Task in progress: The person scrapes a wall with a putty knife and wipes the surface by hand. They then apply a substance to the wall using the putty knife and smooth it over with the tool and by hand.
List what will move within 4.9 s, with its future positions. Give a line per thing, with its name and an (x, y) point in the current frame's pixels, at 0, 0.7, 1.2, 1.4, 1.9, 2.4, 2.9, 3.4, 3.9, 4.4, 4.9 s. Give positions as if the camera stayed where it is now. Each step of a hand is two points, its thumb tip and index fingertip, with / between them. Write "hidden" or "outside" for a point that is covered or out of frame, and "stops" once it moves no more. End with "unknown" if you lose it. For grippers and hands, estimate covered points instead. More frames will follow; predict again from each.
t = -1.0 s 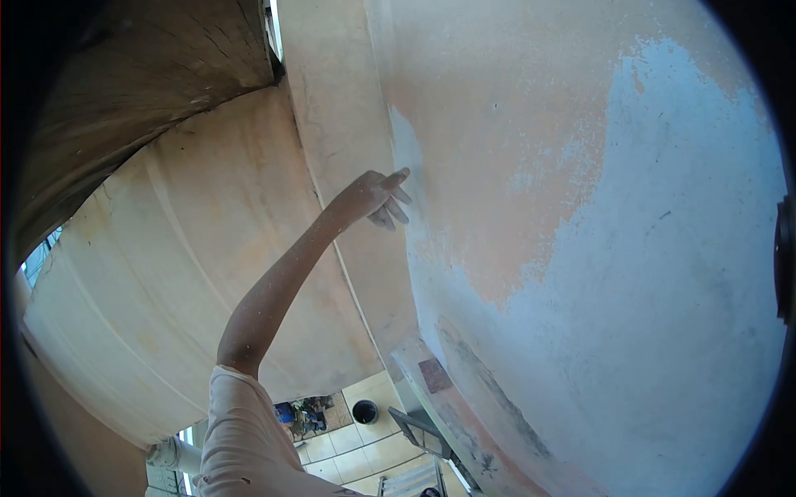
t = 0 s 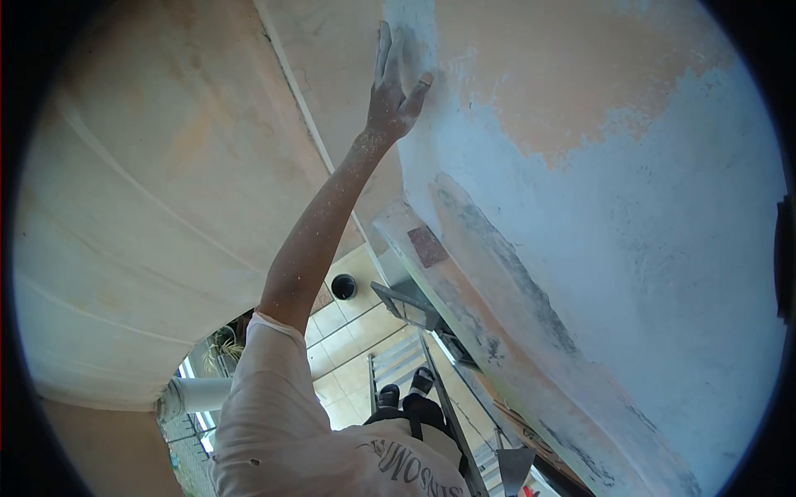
metal putty knife with cream handle: hidden (493, 431) (506, 426) (498, 421) (476, 317) (379, 349) (388, 376) (365, 363) (319, 344) (303, 344) (353, 364)

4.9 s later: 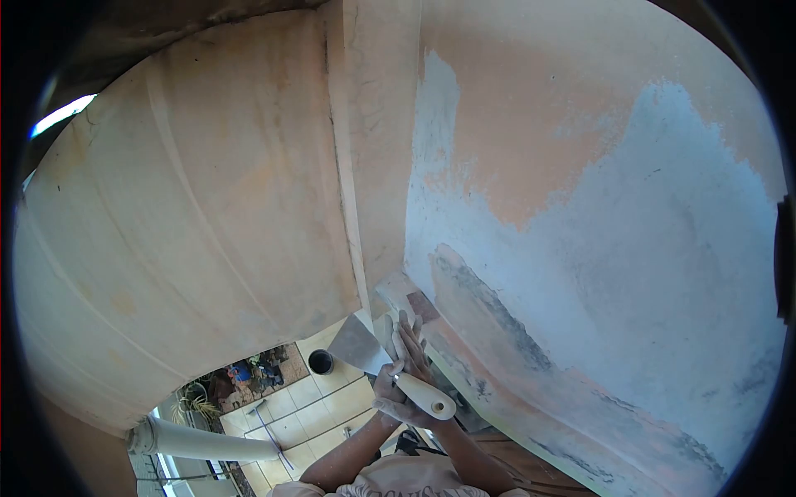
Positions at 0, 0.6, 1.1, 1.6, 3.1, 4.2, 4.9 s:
metal putty knife with cream handle: (388, 369) (390, 372) (337, 344) (325, 361) hidden (397, 327) (349, 379)
left hand: (395, 364)/(406, 333) (394, 369)/(413, 345) (338, 334)/(367, 286) (323, 341)/(355, 303) (411, 407)/(432, 378) (407, 337)/(408, 344) (354, 363)/(355, 370)
right hand: (370, 395)/(395, 338) (374, 428)/(395, 371) (397, 417)/(391, 359) (421, 342)/(382, 322) (373, 368)/(362, 328) (391, 379)/(403, 343) (356, 392)/(356, 361)

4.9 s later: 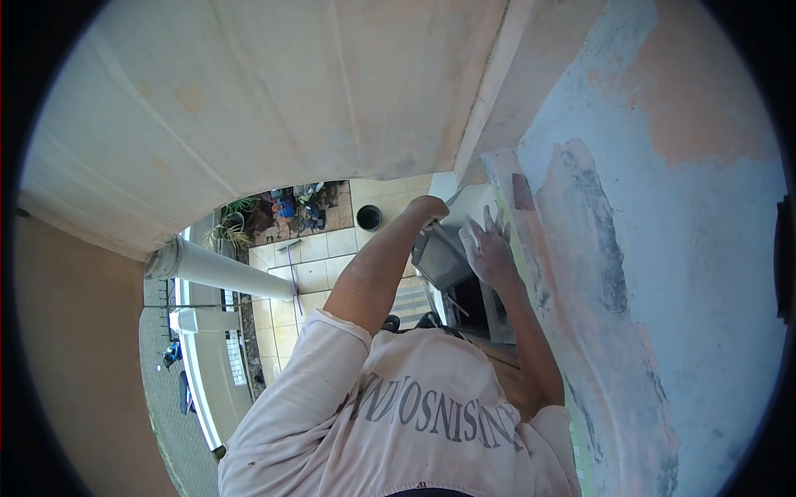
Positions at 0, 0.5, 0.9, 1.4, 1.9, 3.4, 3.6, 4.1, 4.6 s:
metal putty knife with cream handle: (425, 234) (444, 236) (460, 237) (481, 240) (511, 253) (628, 256) (635, 245) (670, 190) (713, 67)
left hand: (438, 219)/(435, 226) (451, 218)/(445, 220) (450, 231)/(444, 231) (485, 242)/(484, 247) (502, 202)/(504, 206) (532, 69)/(542, 56) (552, 17)/(566, 3) outside outside
right hand: (447, 246)/(460, 212) (403, 273)/(408, 219) (441, 229)/(456, 200) (472, 275)/(469, 262) (507, 287)/(508, 273) (607, 254)/(616, 249) (610, 249)/(621, 235) (650, 189)/(660, 177) (693, 75)/(707, 54)

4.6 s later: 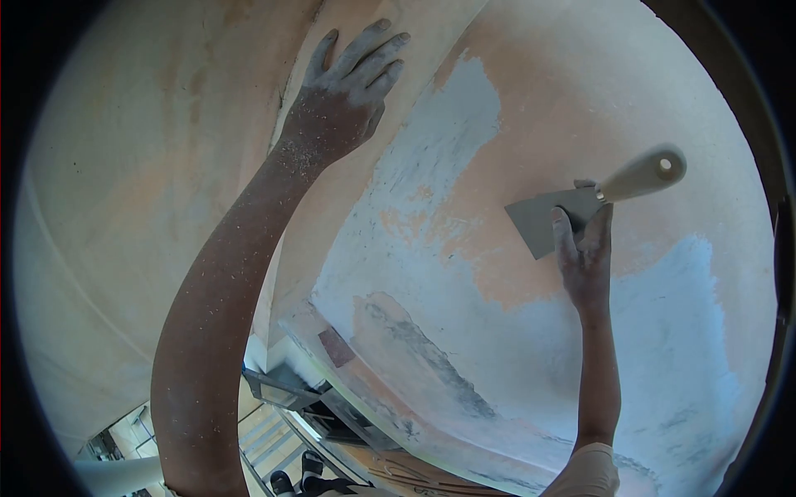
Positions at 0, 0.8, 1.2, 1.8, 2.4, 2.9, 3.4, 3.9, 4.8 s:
metal putty knife with cream handle: (590, 199) (551, 129) (572, 134) (506, 23) (484, 25) (509, 7) (484, 22) (481, 26) (462, 37)
left hand: (370, 89)/(396, 67) (377, 101)/(391, 72) (373, 95)/(391, 74) (372, 100)/(382, 82) (373, 101)/(383, 81) (374, 107)/(382, 95) (370, 117)/(373, 109) stops
right hand: (555, 217)/(582, 177) (521, 166)/(527, 142) (537, 156)/(549, 129) (490, 41)/(514, 15) (474, 42)/(500, 15) (471, 36)/(492, 12) (469, 44)/(494, 23) (469, 48)/(491, 24) (449, 64)/(471, 36)

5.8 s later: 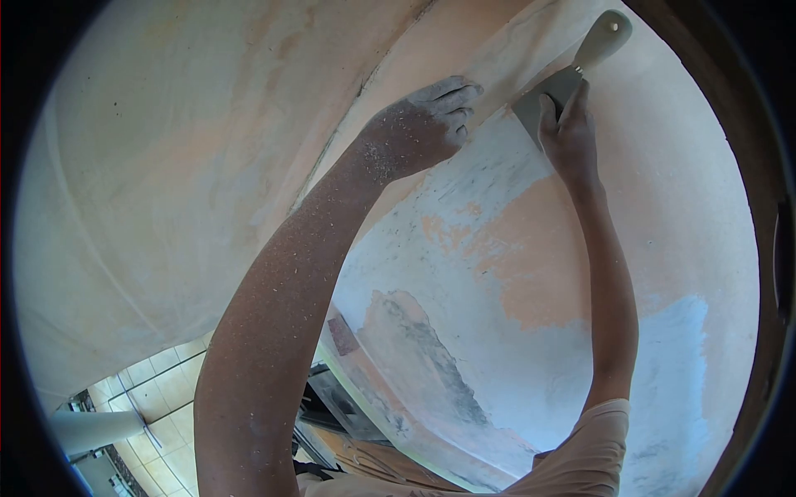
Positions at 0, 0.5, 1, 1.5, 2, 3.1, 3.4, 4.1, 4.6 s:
metal putty knife with cream handle: (572, 75) (603, 80) (603, 69) (571, 73) (584, 83) (599, 81) (566, 87) (599, 82) (574, 71)
right hand: (561, 87)/(583, 84) (568, 86)/(589, 85) (560, 84)/(581, 78) (555, 91)/(578, 81) (540, 97)/(565, 87) (544, 101)/(573, 88) (548, 99)/(577, 88) (558, 94)/(578, 78) (554, 90)/(565, 88)

